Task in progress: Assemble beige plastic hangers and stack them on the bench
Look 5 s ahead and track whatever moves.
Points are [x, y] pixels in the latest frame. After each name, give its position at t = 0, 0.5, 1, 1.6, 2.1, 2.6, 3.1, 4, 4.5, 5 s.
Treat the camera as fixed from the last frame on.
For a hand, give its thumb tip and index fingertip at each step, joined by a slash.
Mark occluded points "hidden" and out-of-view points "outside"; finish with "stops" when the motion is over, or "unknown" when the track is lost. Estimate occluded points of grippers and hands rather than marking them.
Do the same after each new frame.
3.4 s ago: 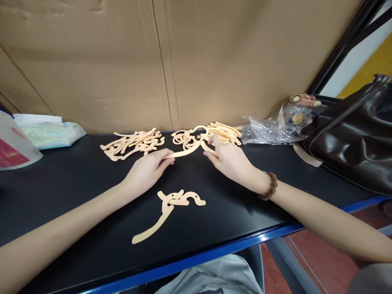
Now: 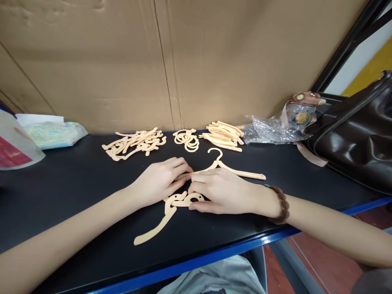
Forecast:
beige plastic hanger body with hook: [219, 163] [219, 163] [219, 163] [219, 163] [219, 163] [219, 163] [219, 163] [219, 163] [203, 171] [206, 169]
beige curved hanger extension arm: [186, 200] [189, 177] [192, 171] [197, 172] [190, 171] [183, 156] [184, 175] [188, 173] [178, 176] [176, 175]
beige curved hanger extension arm: [162, 225] [185, 203] [187, 196] [180, 211] stops
left hand: [189, 176]/[190, 177] [186, 169]/[189, 171] [192, 178]/[183, 179] [188, 177]/[184, 181] [189, 176]/[185, 177] [175, 156]/[168, 170] [193, 178]/[178, 176] [188, 176]/[182, 180] [190, 178]/[175, 178] [188, 176]/[173, 178]
right hand: [190, 207]/[199, 198] [193, 177]/[190, 176] [198, 161]/[196, 163] [210, 145]/[206, 145] [199, 157]/[193, 158] [201, 153]/[202, 159] [194, 170]/[196, 174] [193, 172]/[200, 176] [196, 175]/[194, 174] [196, 174]/[194, 174]

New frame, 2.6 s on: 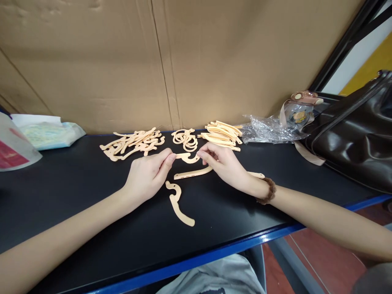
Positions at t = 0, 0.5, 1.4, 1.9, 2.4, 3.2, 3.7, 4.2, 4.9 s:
beige curved hanger extension arm: [181, 156] [182, 175] [186, 173] [176, 176] [174, 175] stops
left hand: [172, 156]/[166, 170] [191, 178]/[176, 176] [186, 176]/[180, 180] [188, 178]/[173, 178] [187, 176]/[171, 178] [189, 176]/[169, 181] stops
right hand: [199, 153]/[200, 159] [192, 170]/[194, 174] [191, 172]/[198, 176] [194, 174]/[192, 174] stops

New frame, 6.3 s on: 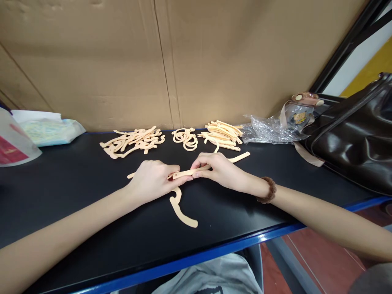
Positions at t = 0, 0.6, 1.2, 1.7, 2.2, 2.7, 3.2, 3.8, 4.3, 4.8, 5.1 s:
left hand: [190, 175]/[167, 182] [188, 175]/[168, 179] [188, 174]/[167, 179] [188, 177]/[166, 181] [188, 172]/[171, 173] [187, 173]/[165, 178] stops

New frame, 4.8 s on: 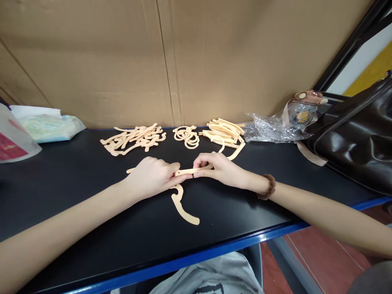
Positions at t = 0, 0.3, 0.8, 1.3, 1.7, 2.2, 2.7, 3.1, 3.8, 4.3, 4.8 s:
beige curved hanger extension arm: [173, 174] [173, 174] [173, 174] [174, 176] [174, 177] [174, 179] [173, 180] [173, 178] [173, 174] [120, 171] [170, 168]
left hand: [188, 175]/[167, 178] [189, 177]/[167, 177] [188, 176]/[176, 173] [188, 179]/[178, 171] [188, 180]/[180, 172] [187, 181]/[182, 172] [186, 181]/[181, 174] [189, 179]/[181, 172] [188, 177]/[180, 168] [183, 172]/[176, 169] [187, 172]/[173, 170]

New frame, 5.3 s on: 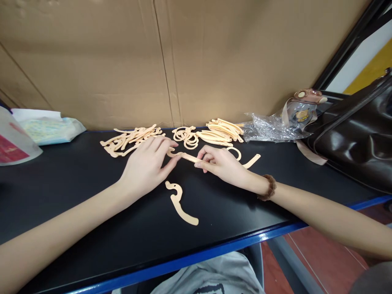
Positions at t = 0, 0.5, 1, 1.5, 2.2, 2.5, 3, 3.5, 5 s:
beige plastic hanger body with hook: [205, 164] [207, 167] [209, 169] [207, 160] [203, 162] [197, 169] [191, 175] [182, 177] [126, 180]
beige curved hanger extension arm: [170, 153] [173, 147] [181, 158] [188, 160] [185, 166] [180, 167] [177, 165] [169, 155] [131, 173]
beige curved hanger extension arm: [179, 209] [179, 209] [179, 209] [179, 209] [179, 209] [179, 209] [179, 209] [179, 209] [183, 171]
left hand: [178, 156]/[176, 149] [187, 166]/[177, 148] [189, 174]/[183, 156] [188, 172]/[187, 160] [172, 169]/[181, 168] [168, 161]/[174, 166] [170, 158]/[177, 159] [180, 168]/[195, 161] [187, 175]/[182, 170]
right hand: [196, 165]/[200, 164] [193, 170]/[197, 167] [190, 177]/[197, 172] [194, 172]/[200, 161] [199, 169]/[198, 147] [193, 174]/[193, 154] [194, 176]/[188, 168] [184, 210]/[188, 197] [208, 163]/[206, 167]

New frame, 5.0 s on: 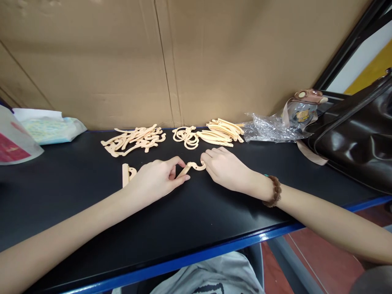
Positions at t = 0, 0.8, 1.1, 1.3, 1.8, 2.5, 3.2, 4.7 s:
beige plastic hanger body with hook: [127, 180] [137, 185] [137, 185] [134, 185] [132, 183] [135, 183] [136, 188] [144, 190]
beige curved hanger extension arm: [132, 173] [126, 180] [126, 180] [125, 181] [125, 178] [137, 171] [138, 171] [123, 170]
beige curved hanger extension arm: [184, 171] [185, 175] [185, 174] [186, 176] [185, 173] [187, 179] [193, 181] [193, 175]
left hand: [188, 175]/[183, 170] [196, 178]/[184, 180] [196, 179]/[185, 177] [197, 180]/[188, 179] [197, 174]/[189, 176] [199, 178]/[189, 184] [201, 182]/[194, 181] [199, 176]/[189, 183]
right hand: [208, 163]/[207, 167] [193, 162]/[210, 177] [196, 160]/[204, 174] [195, 162]/[208, 175] [197, 159]/[211, 170] [200, 168]/[211, 179] [202, 174]/[212, 182] [202, 169]/[215, 180]

